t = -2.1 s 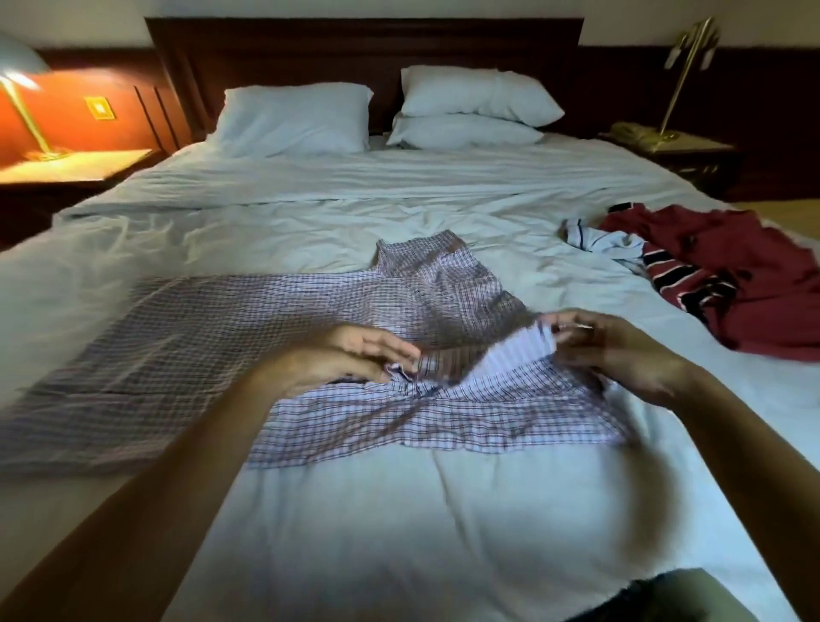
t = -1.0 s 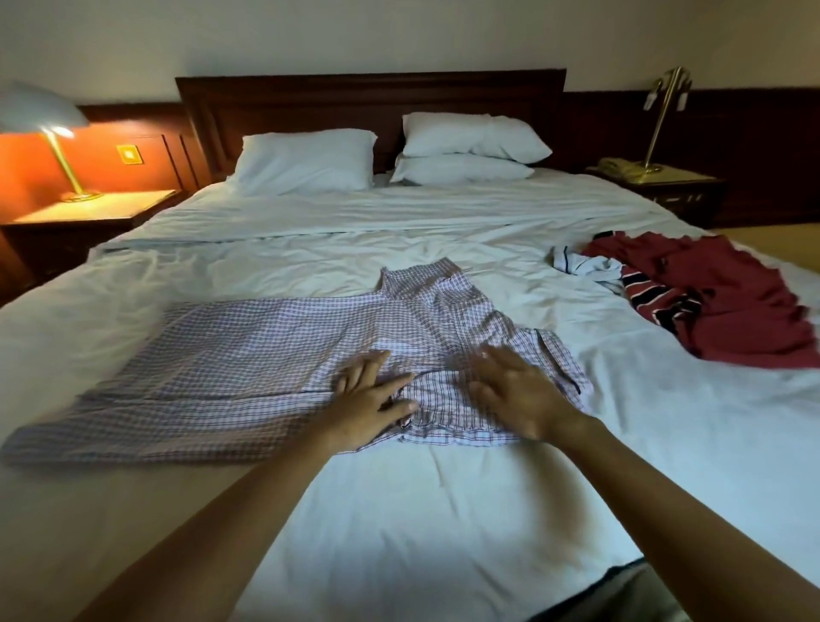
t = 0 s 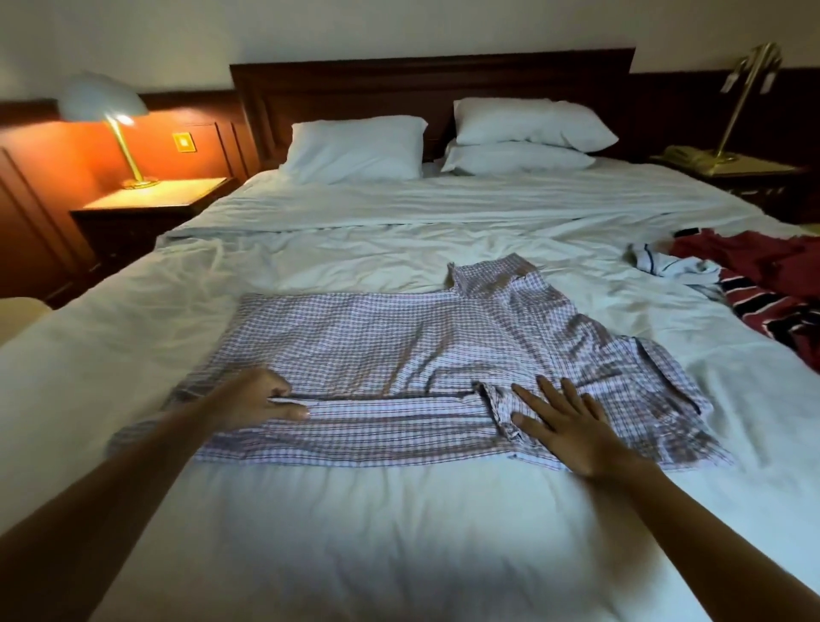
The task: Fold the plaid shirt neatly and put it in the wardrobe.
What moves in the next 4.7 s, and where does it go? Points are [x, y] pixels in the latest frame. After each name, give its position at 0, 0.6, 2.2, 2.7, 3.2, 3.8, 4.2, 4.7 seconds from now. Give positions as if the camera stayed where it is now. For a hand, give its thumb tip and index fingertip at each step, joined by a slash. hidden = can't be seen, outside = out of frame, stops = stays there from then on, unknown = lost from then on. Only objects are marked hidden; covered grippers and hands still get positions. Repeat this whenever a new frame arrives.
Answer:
purple plaid shirt: [416, 372] [408, 373] [419, 376] [435, 406] [428, 441] [424, 415] [412, 415] [426, 447]
left hand: [309, 409]/[268, 409] [231, 397]/[259, 367] [253, 448]/[340, 423] unknown
right hand: [528, 426]/[513, 383] [518, 425]/[512, 382] [614, 449]/[551, 422] [672, 463]/[583, 449] [599, 422]/[568, 409] [477, 356]/[483, 325] [449, 335]/[448, 314] [560, 349]/[552, 343]

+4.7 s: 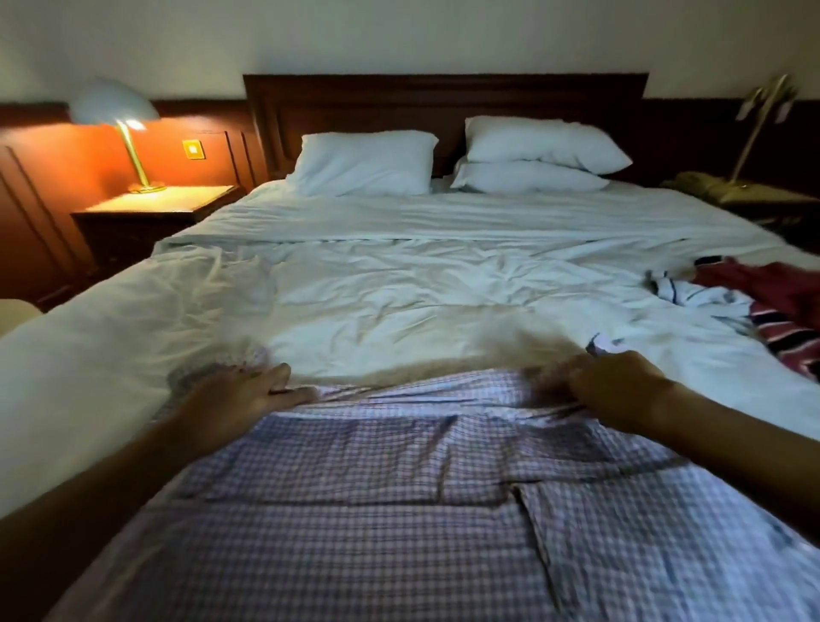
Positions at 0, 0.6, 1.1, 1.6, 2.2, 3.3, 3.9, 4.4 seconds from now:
purple plaid shirt: [429, 494] [446, 516] [438, 517] [466, 507] [462, 502] [455, 502] [461, 506] [451, 502]
left hand: [266, 401]/[304, 386] [235, 445]/[243, 407] [546, 485]/[525, 411] [551, 396]/[538, 385] [565, 399]/[531, 382] [515, 436]/[517, 398] [479, 401]/[465, 368] [276, 412]/[295, 384]
right hand: [584, 387]/[574, 378] [627, 486]/[608, 499] [595, 394]/[566, 377] [609, 417]/[593, 425] [611, 408]/[621, 391] [646, 430]/[618, 417] [552, 430]/[544, 391] [480, 430]/[466, 398]

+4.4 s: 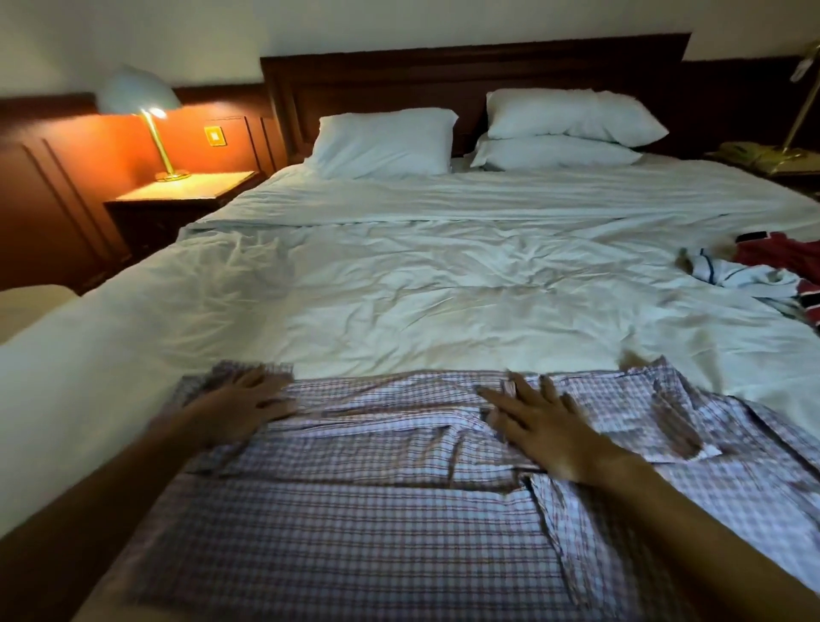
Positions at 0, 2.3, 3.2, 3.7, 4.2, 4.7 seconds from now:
purple plaid shirt: [461, 485] [408, 471] [442, 481] stops
left hand: [289, 392]/[308, 365] [181, 367]/[187, 379] [298, 425]/[326, 412] [273, 434]/[265, 431] [280, 439]/[276, 440] [249, 414]/[255, 418]
right hand: [492, 414]/[478, 381] [488, 391]/[486, 366] [458, 428]/[447, 419] [456, 436]/[457, 437] [442, 424]/[444, 432] [434, 423]/[427, 407]

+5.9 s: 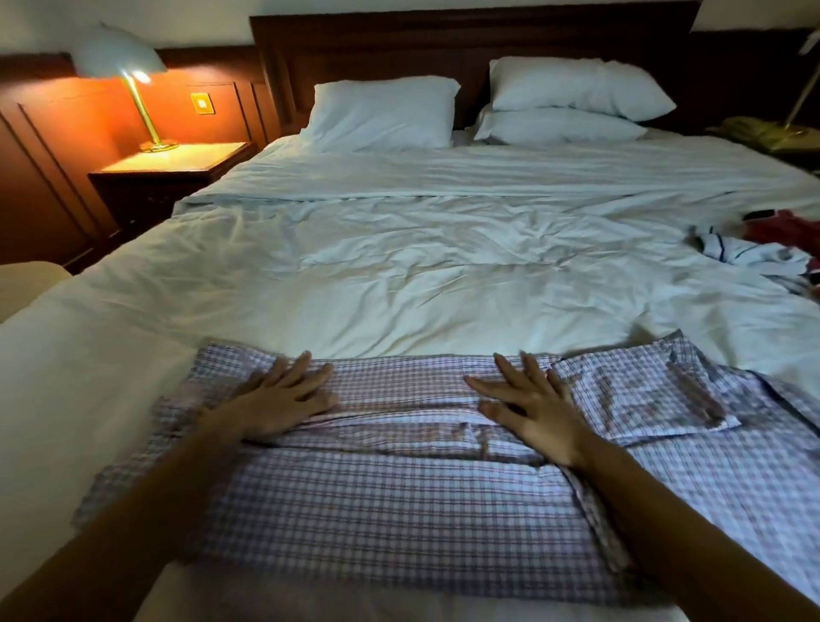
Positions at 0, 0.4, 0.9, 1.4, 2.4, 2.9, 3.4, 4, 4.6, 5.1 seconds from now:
purple plaid shirt: [480, 459] [478, 459] [489, 456] [491, 466] [525, 459] [578, 477] [605, 468] [641, 495] [632, 499] [612, 476]
left hand: [326, 393]/[338, 372] [269, 386]/[261, 358] [237, 405]/[232, 389] [201, 462]/[219, 410] [203, 424]/[200, 401] [372, 332]/[382, 314] [500, 382]/[489, 357] [502, 555]/[482, 468] [399, 580]/[379, 582] [451, 444]/[434, 401]
right hand: [487, 409]/[469, 379] [475, 431]/[455, 396] [371, 457]/[369, 409] [409, 472]/[414, 408] [415, 479]/[411, 406] [571, 400]/[568, 372] [622, 434]/[611, 395] [591, 494]/[590, 467] [562, 567]/[576, 522] [482, 450]/[527, 417]

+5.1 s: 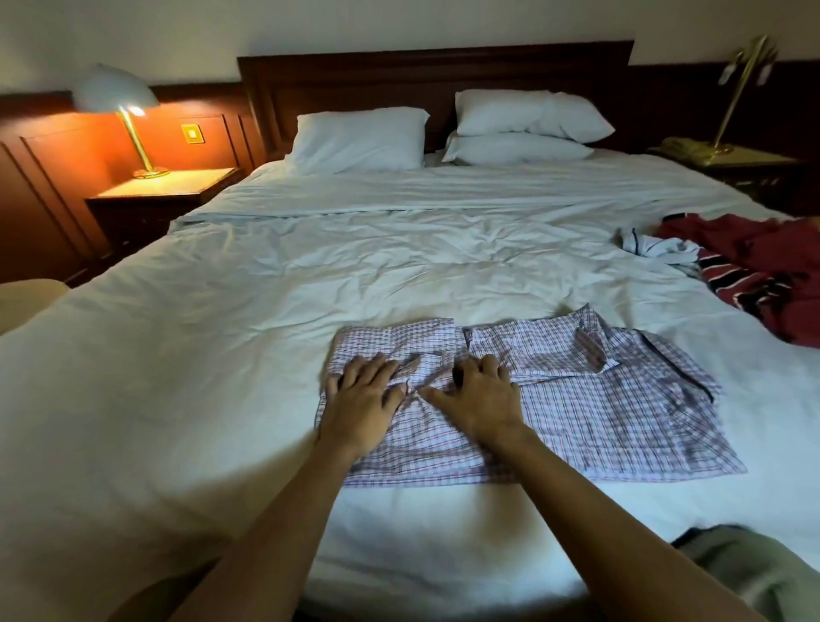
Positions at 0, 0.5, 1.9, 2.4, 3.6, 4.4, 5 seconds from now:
purple plaid shirt: [523, 404] [519, 404] [507, 405] [482, 402] [405, 412] [401, 413] [444, 354]
left hand: [402, 386]/[393, 363] [407, 390]/[400, 357] [433, 380]/[417, 346] [433, 378]/[418, 348] [362, 352]/[360, 355] [350, 389]/[347, 366] [385, 300]/[395, 269]
right hand: [424, 388]/[463, 368] [474, 374]/[497, 393] [606, 338]/[644, 322] [566, 363]/[589, 338] [395, 360]/[388, 344] [424, 322]/[434, 309] [524, 364]/[517, 353]

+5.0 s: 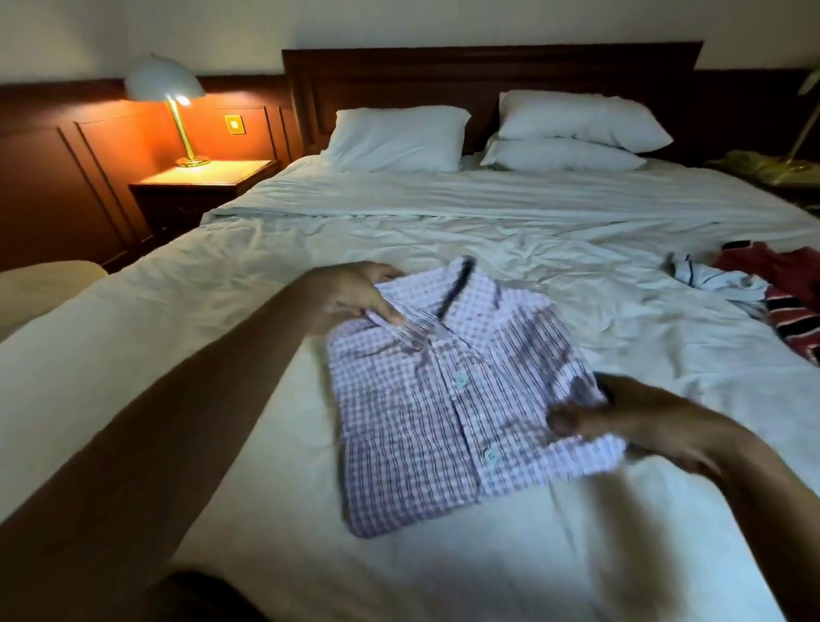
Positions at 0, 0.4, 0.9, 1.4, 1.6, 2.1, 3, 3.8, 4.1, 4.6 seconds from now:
purple plaid shirt: [464, 398] [486, 447] [467, 452] [466, 454] [467, 456] [468, 458] [472, 454] [475, 463] [477, 461] [472, 467]
left hand: [403, 328]/[418, 292] [421, 398]/[380, 365] [407, 383]/[370, 355] [374, 360]/[364, 375] [375, 369]/[367, 384] [394, 372]/[387, 375] [430, 378]/[417, 343] [459, 438]/[431, 383] [462, 375]/[447, 358] [529, 396]/[522, 384]
right hand: [556, 430]/[548, 408] [563, 427]/[568, 425] [556, 373]/[564, 406] [538, 371]/[557, 393] [543, 368]/[562, 383] [533, 371]/[535, 392] [543, 417]/[558, 431] [572, 491]/[580, 423] [572, 440]/[594, 409] [567, 444]/[583, 410]

